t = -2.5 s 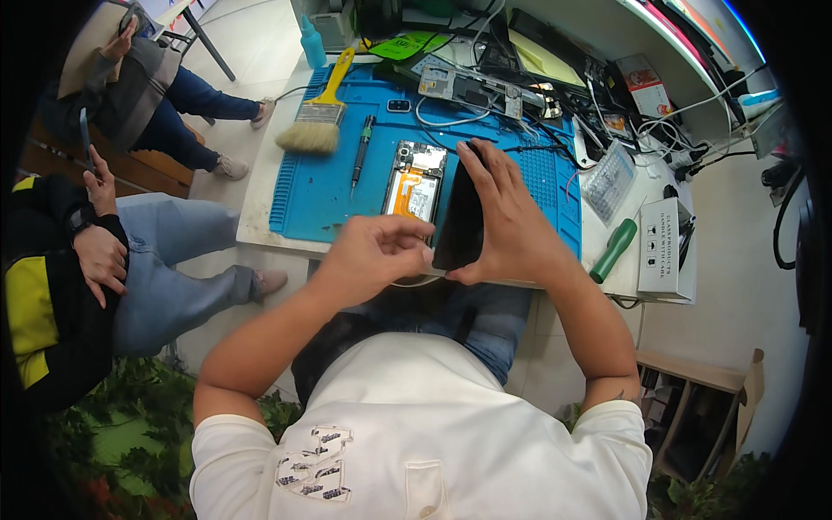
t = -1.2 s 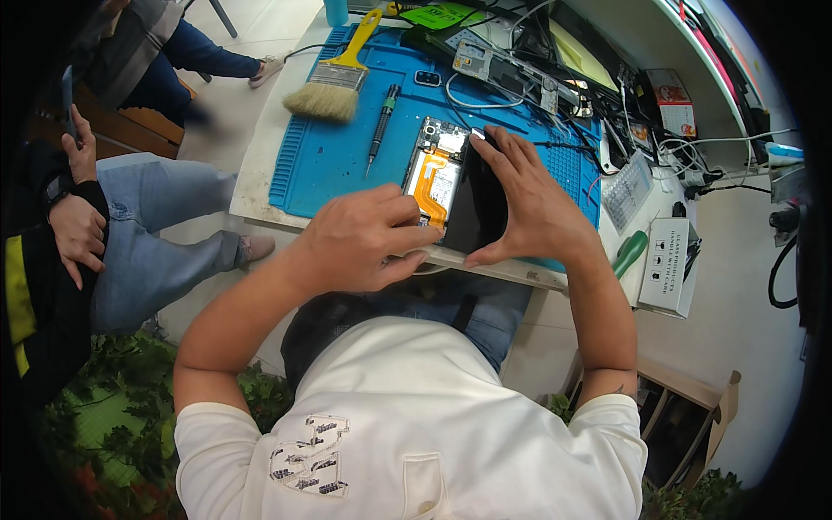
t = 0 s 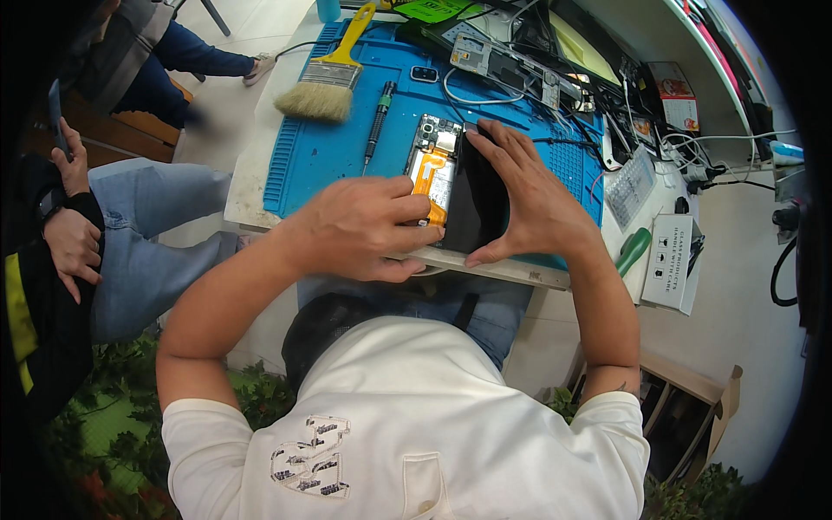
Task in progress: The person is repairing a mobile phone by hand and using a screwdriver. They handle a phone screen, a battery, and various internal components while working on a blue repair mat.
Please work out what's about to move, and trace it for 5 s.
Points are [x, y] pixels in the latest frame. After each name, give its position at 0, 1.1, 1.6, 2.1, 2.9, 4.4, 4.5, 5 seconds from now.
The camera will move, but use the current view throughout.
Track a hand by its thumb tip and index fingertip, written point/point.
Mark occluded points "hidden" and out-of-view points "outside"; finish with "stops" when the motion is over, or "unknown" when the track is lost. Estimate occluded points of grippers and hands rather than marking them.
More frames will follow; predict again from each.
black phone screen: [476, 192] [486, 191] [495, 199] [482, 193] [477, 194] stops
left hand: [412, 261]/[439, 235] [428, 244]/[433, 223] [423, 259]/[437, 238] [417, 263]/[435, 241] [416, 260]/[429, 245] [413, 257]/[437, 236] stops
right hand: [472, 258]/[475, 131] [471, 257]/[491, 125] [477, 265]/[503, 139] [471, 257]/[486, 134] [469, 258]/[481, 136] stops

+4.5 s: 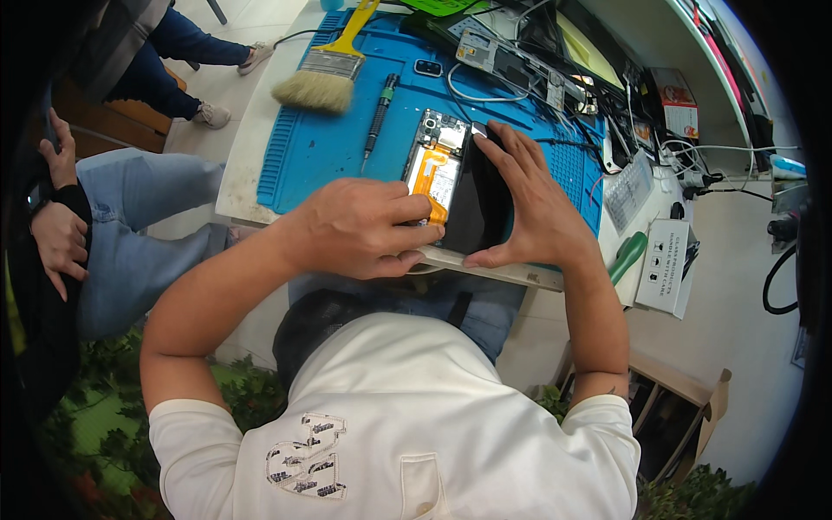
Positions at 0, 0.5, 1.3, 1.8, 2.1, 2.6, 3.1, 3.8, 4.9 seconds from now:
black phone screen: [477, 192] [476, 195] [499, 180] [557, 192] [566, 207] [552, 199] [541, 210] [489, 192] [482, 194]
left hand: [411, 254]/[431, 234] [407, 253]/[431, 231] [437, 236]/[428, 199] [469, 237]/[469, 224] [471, 245]/[473, 232] [464, 248]/[463, 223] [466, 251]/[467, 248] [421, 233]/[422, 213] [374, 193]/[378, 179]
right hand: [470, 257]/[481, 136] [466, 258]/[482, 135] [462, 245]/[531, 115] [466, 233]/[626, 167] [471, 241]/[635, 199] [461, 235]/[623, 188] [458, 248]/[607, 184] [474, 252]/[489, 137] [472, 261]/[477, 146]

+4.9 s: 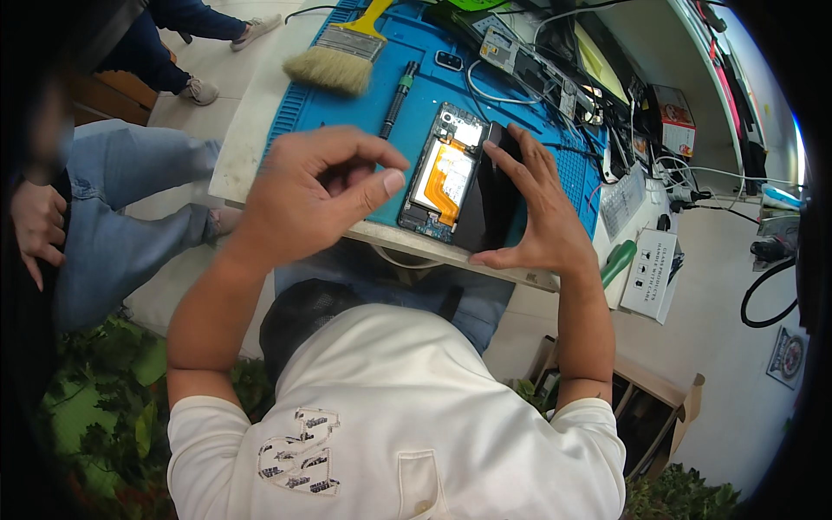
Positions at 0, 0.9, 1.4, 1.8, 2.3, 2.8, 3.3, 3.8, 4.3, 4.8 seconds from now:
black and green precision screwdriver: [397, 103] [396, 90] [383, 223] [389, 243] [397, 260] stops
left hand: [390, 183]/[394, 169] [384, 115]/[384, 69] [418, 221]/[424, 207] [415, 239]/[420, 223] [421, 251]/[425, 242] unknown

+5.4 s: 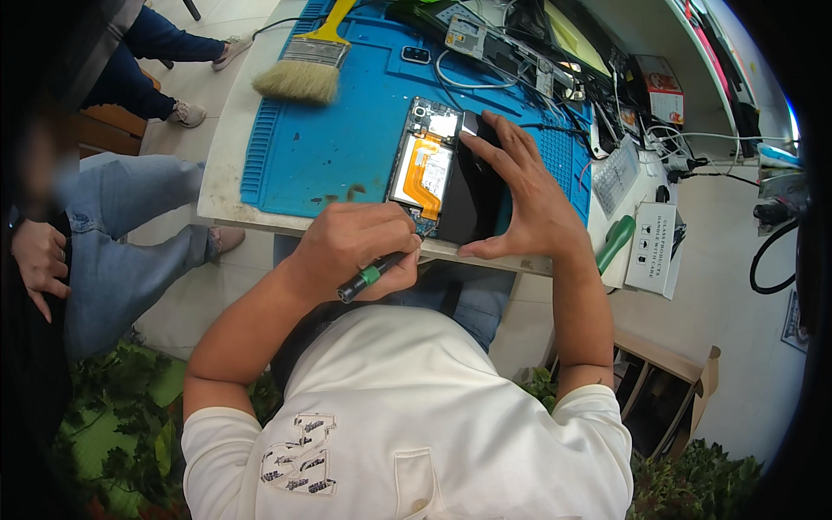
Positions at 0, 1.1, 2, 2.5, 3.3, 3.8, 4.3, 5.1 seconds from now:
right hand: [464, 248]/[465, 134] [459, 260]/[470, 135] [468, 259]/[480, 160] [461, 256]/[469, 158] [460, 254]/[468, 156] [461, 253]/[469, 156] [453, 255]/[475, 126] [449, 251]/[467, 126]

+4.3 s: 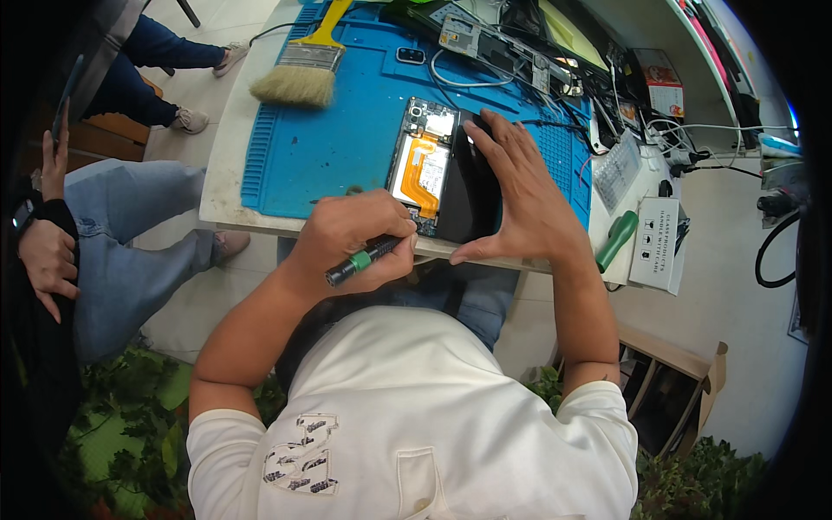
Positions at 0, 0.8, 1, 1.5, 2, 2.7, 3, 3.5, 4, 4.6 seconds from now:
black and green precision screwdriver: [372, 255] [379, 263] [381, 261] [376, 262] [329, 148] [355, 136] [374, 131] stops
black charging cable: [264, 30] [264, 30] [264, 30] [264, 30] [264, 30] [264, 30] [264, 30] [243, 54] [209, 91] [227, 177]
left hand: [405, 242]/[404, 234] [407, 247]/[407, 242] [407, 245]/[407, 239] [406, 244]/[405, 232] [360, 135]/[362, 115] [348, 132]/[372, 120] [320, 89]/[361, 68] [240, 63]/[243, 68] [214, 87]/[225, 73] [263, 75]/[275, 58]

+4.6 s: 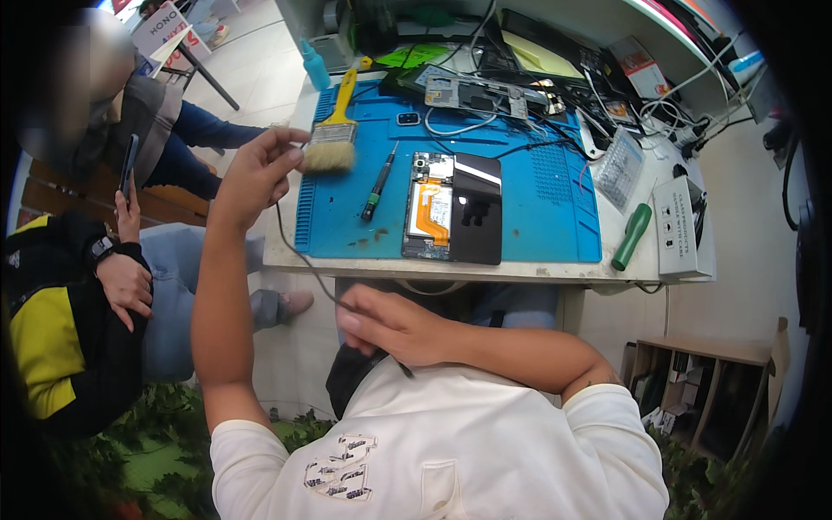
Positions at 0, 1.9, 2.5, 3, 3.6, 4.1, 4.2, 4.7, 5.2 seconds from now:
black charging cable: [281, 227] [305, 256] [309, 264] [306, 264] [292, 207] [293, 210] [292, 209] [295, 218] [313, 244]
left hand: [298, 153]/[306, 139] [424, 187]/[457, 173] [401, 187]/[430, 183] [399, 190]/[416, 189] [406, 251]/[429, 247] [412, 252]/[426, 247] [413, 252]/[427, 247] [402, 285]/[427, 279] [432, 317]/[434, 282]
right hand: [342, 329]/[340, 330] [405, 344]/[406, 332] [406, 341]/[407, 330] [407, 346]/[406, 334] [407, 344]/[404, 335] [407, 345]/[407, 334] [408, 345]/[406, 335] [419, 329]/[426, 314] [440, 315]/[445, 300]

